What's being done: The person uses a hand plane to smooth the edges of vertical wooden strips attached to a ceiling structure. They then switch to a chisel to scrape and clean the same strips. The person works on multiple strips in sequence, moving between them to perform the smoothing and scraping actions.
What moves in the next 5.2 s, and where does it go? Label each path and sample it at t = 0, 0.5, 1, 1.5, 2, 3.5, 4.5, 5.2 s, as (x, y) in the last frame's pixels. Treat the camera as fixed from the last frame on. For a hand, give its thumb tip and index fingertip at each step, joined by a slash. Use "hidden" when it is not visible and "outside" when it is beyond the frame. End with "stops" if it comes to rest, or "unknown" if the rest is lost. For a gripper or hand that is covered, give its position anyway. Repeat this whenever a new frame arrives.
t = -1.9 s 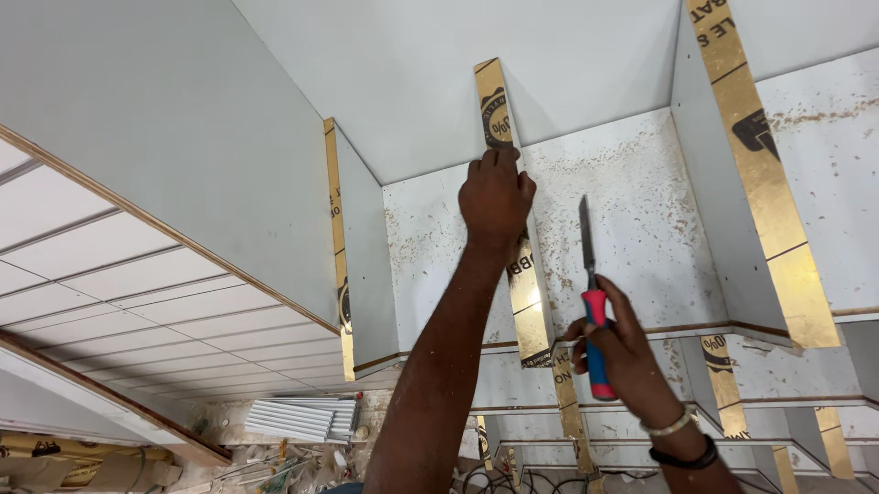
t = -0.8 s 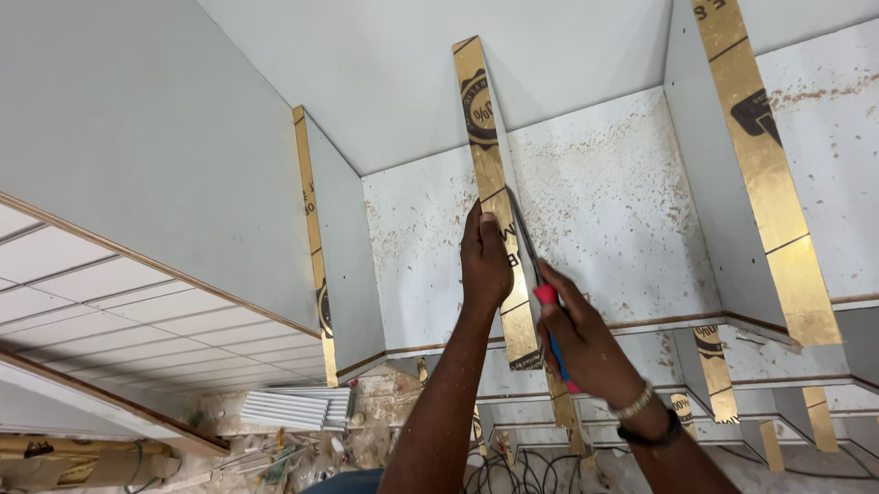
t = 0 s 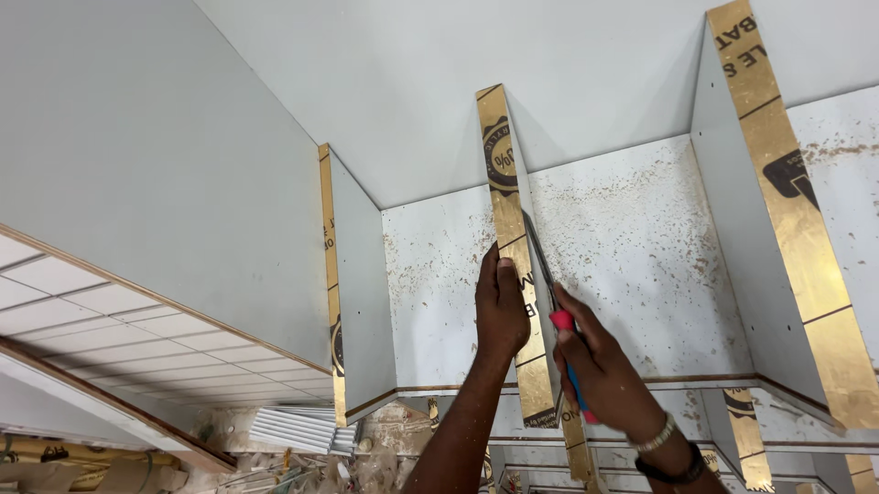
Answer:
chisel with blue and red handle: (559, 310) (550, 286) (543, 272) (544, 275) (543, 273) outside (740, 456) outside
left hand: (504, 259)/(513, 238) (501, 261)/(507, 239) (498, 262)/(506, 239) (500, 262)/(504, 238) (498, 261)/(493, 241) outside (565, 441)/(508, 389) (594, 466)/(576, 457)
right hand: (559, 327)/(550, 279) (553, 308)/(544, 261) (545, 301)/(538, 256) (544, 300)/(538, 250) (545, 303)/(538, 253) outside/(581, 482) outside outside

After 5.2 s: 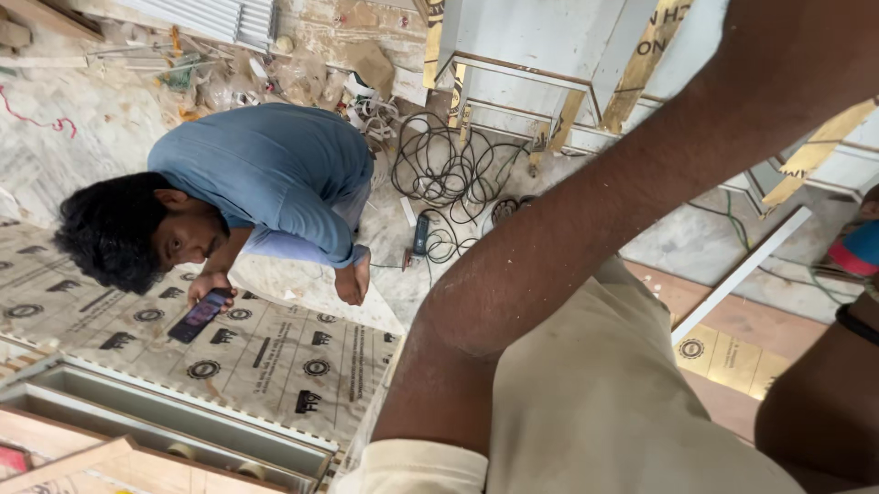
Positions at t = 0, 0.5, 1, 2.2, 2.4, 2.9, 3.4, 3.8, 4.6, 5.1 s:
chisel with blue and red handle: (860, 247) outside outside (845, 111) (841, 116) (851, 103) (867, 85) (869, 69) outside outside
left hand: outside outside outside (747, 232)/(732, 228) (749, 236)/(730, 230) (754, 226)/(737, 221) (765, 221)/(740, 211) (772, 211)/(751, 199) (798, 184)/(775, 180) (809, 166)/(785, 164)
right hand: outside outside outside (792, 137)/(799, 133) (793, 137)/(801, 136) (796, 130)/(806, 128) (810, 116)/(821, 113) (811, 101)/(819, 97) (846, 66)/(857, 66) (847, 53)/(858, 45)

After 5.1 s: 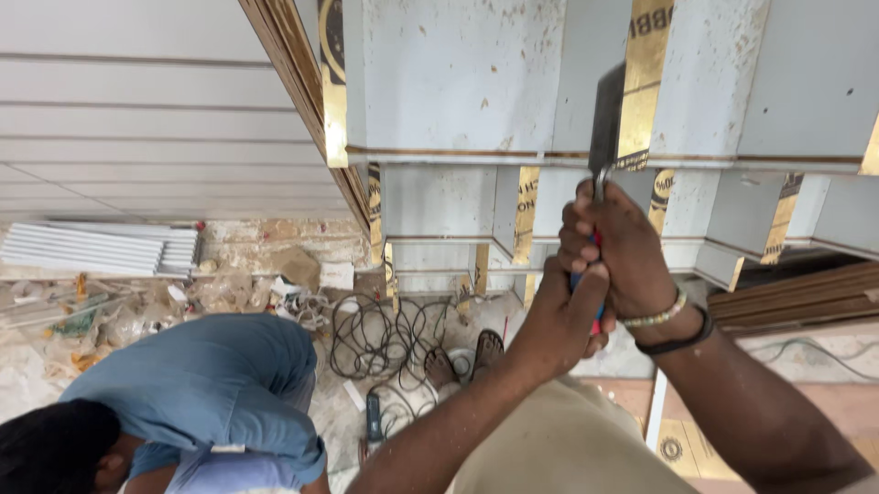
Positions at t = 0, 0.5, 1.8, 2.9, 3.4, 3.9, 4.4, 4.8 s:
chisel with blue and red handle: (599, 192) (603, 189) (609, 161) (604, 140) (835, 217) (720, 314) (695, 337) (690, 337)
left hand: (604, 281)/(595, 282) (609, 270)/(596, 280) (616, 226)/(613, 270) (620, 211)/(617, 252) (630, 158)/(593, 102) (698, 137)/(606, 55) (606, 196)/(588, 142) (605, 202)/(579, 138)
right hand: (586, 220)/(587, 216) (590, 204)/(591, 202) (597, 161)/(599, 162) (589, 144)/(591, 151) (809, 236)/(794, 243) (714, 300)/(682, 306) (684, 326)/(668, 348) (679, 328)/(662, 341)

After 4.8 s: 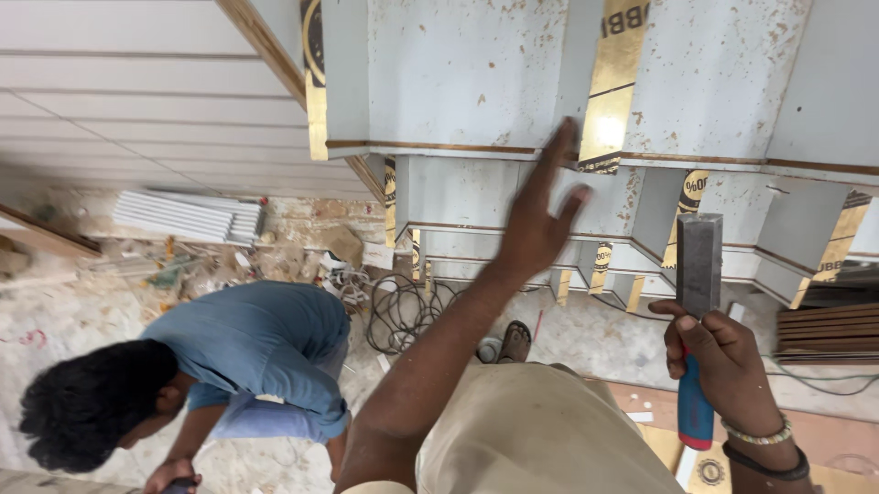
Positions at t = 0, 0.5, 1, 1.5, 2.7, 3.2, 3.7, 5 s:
chisel with blue and red handle: (696, 329) (668, 297) (572, 295) (582, 299) (557, 254) (554, 250) stops
left hand: (588, 191)/(561, 131) (588, 275)/(585, 238) (489, 231)/(515, 238) (495, 176)/(500, 182) (534, 220)/(538, 232) (531, 216)/(536, 224) (531, 215)/(536, 219) (522, 213)/(531, 220)
right hand: (684, 320)/(668, 333) (653, 297)/(631, 303) (560, 322)/(560, 294) (577, 325)/(572, 295) (566, 289)/(560, 250) (566, 282)/(556, 250) (564, 272)/(551, 238) (566, 276)/(557, 246)

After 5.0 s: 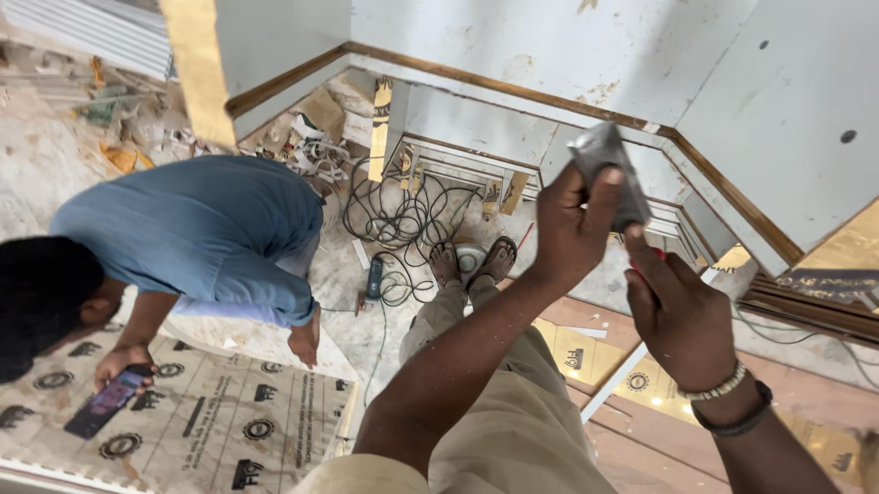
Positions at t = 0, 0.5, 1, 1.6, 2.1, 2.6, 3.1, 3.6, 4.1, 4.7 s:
chisel with blue and red handle: (636, 233) (642, 239) (629, 230) (629, 232) (615, 205) (625, 223) (616, 217) (621, 218) (615, 211) (607, 205)
left hand: (612, 177)/(617, 186) (625, 181)/(625, 189) (611, 169)/(612, 180) (610, 174)/(610, 182) (592, 147)/(599, 155) (603, 161)/(614, 167) (594, 151)/(607, 165) (601, 155)/(610, 169) (592, 146)/(601, 168) (576, 142)/(587, 157)
right hand: (631, 276)/(636, 233) (636, 280)/(642, 234) (627, 272)/(631, 226) (625, 274)/(630, 227) (617, 262)/(620, 216) (622, 262)/(626, 216) (615, 260)/(618, 211) (616, 259)/(617, 208) (616, 253)/(614, 201) (615, 252)/(608, 202)

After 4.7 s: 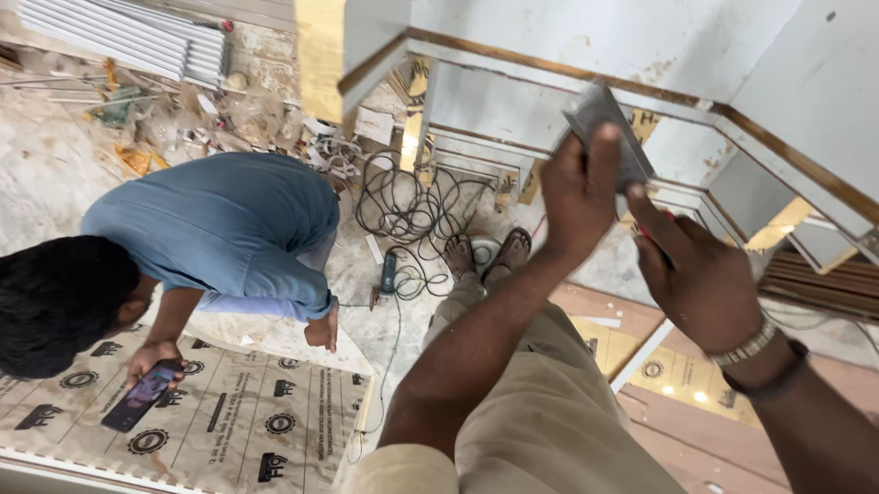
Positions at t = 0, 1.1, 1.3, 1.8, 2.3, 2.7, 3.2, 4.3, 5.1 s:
chisel with blue and red handle: (637, 195) (596, 170) (591, 169) (561, 164) (546, 152) (536, 148) (535, 145) (528, 134) (425, 312)
left hand: (609, 129)/(617, 145) (557, 108)/(574, 127) (554, 108)/(575, 122) (518, 103)/(538, 109) (505, 92)/(527, 117) (499, 84)/(524, 107) (501, 77)/(516, 110) (489, 64)/(512, 96) (367, 262)/(382, 284)
right hand: (642, 243)/(638, 191) (609, 223)/(596, 168) (602, 219)/(585, 163) (574, 204)/(552, 149) (561, 197)/(537, 143) (548, 202)/(530, 146) (541, 202)/(528, 144) (535, 199)/(525, 138) outside

